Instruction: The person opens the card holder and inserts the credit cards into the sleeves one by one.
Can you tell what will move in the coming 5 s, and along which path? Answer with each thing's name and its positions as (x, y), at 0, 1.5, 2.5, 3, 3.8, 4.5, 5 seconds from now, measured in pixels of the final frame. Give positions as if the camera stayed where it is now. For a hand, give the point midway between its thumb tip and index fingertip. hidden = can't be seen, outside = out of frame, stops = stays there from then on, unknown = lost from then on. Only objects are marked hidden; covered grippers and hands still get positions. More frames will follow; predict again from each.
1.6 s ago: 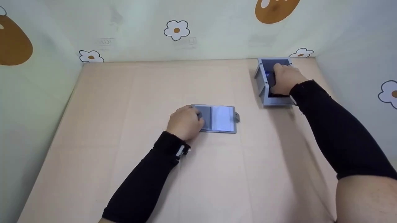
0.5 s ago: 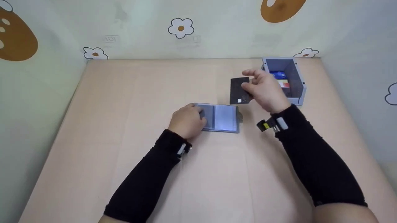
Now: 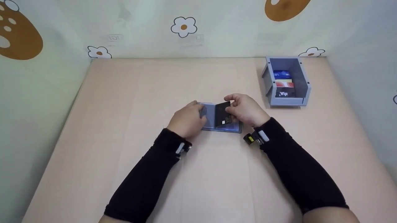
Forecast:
plain black chip card: (223, 114) (222, 115) (220, 115) (219, 114) (215, 115) (213, 115) (211, 116)
right hand: (223, 106) (223, 106) (223, 107) (221, 111) (218, 116) (216, 125) (214, 124)

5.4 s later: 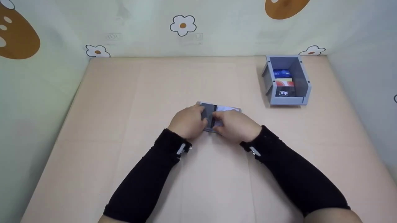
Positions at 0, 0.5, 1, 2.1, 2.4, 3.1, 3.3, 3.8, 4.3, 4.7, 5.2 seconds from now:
right hand: (209, 125) (208, 127) (209, 125) (268, 82) (279, 84) (283, 92) (283, 92) (282, 89) stops

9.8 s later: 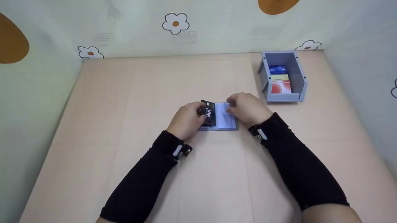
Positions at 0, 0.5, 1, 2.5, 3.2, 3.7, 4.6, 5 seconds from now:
black VIP card: (208, 113) (209, 114) (213, 114) (223, 115) (223, 115) (222, 114) (221, 115) (218, 112)
left hand: (203, 112) (204, 112) (204, 114) (214, 115) (217, 118) (219, 120) (221, 120) (220, 113)
right hand: (225, 107) (225, 107) (226, 107) (226, 105) (226, 103) (226, 101) (224, 101) (221, 100)

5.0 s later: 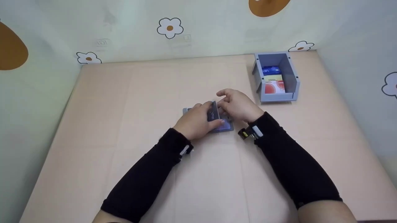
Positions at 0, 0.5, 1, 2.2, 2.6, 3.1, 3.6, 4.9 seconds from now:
left hand: (215, 113) (197, 107) (192, 112) (193, 117) stops
right hand: (216, 101) (209, 109) (208, 111) (271, 83) (270, 86) (270, 84) (269, 82) (267, 81)

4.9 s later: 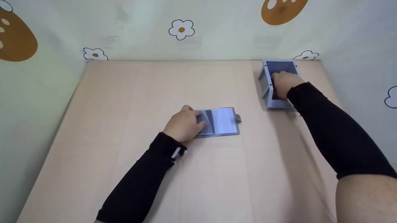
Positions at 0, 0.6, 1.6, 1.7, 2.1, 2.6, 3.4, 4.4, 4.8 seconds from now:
white card with red circles: (276, 94) (276, 93) (284, 72) (284, 71) (240, 101) (223, 117) (218, 118) (212, 121) (210, 121)
right hand: (274, 87) (274, 85) (283, 68) (283, 64) (239, 94) (221, 110) (219, 112) (215, 115) (214, 117)

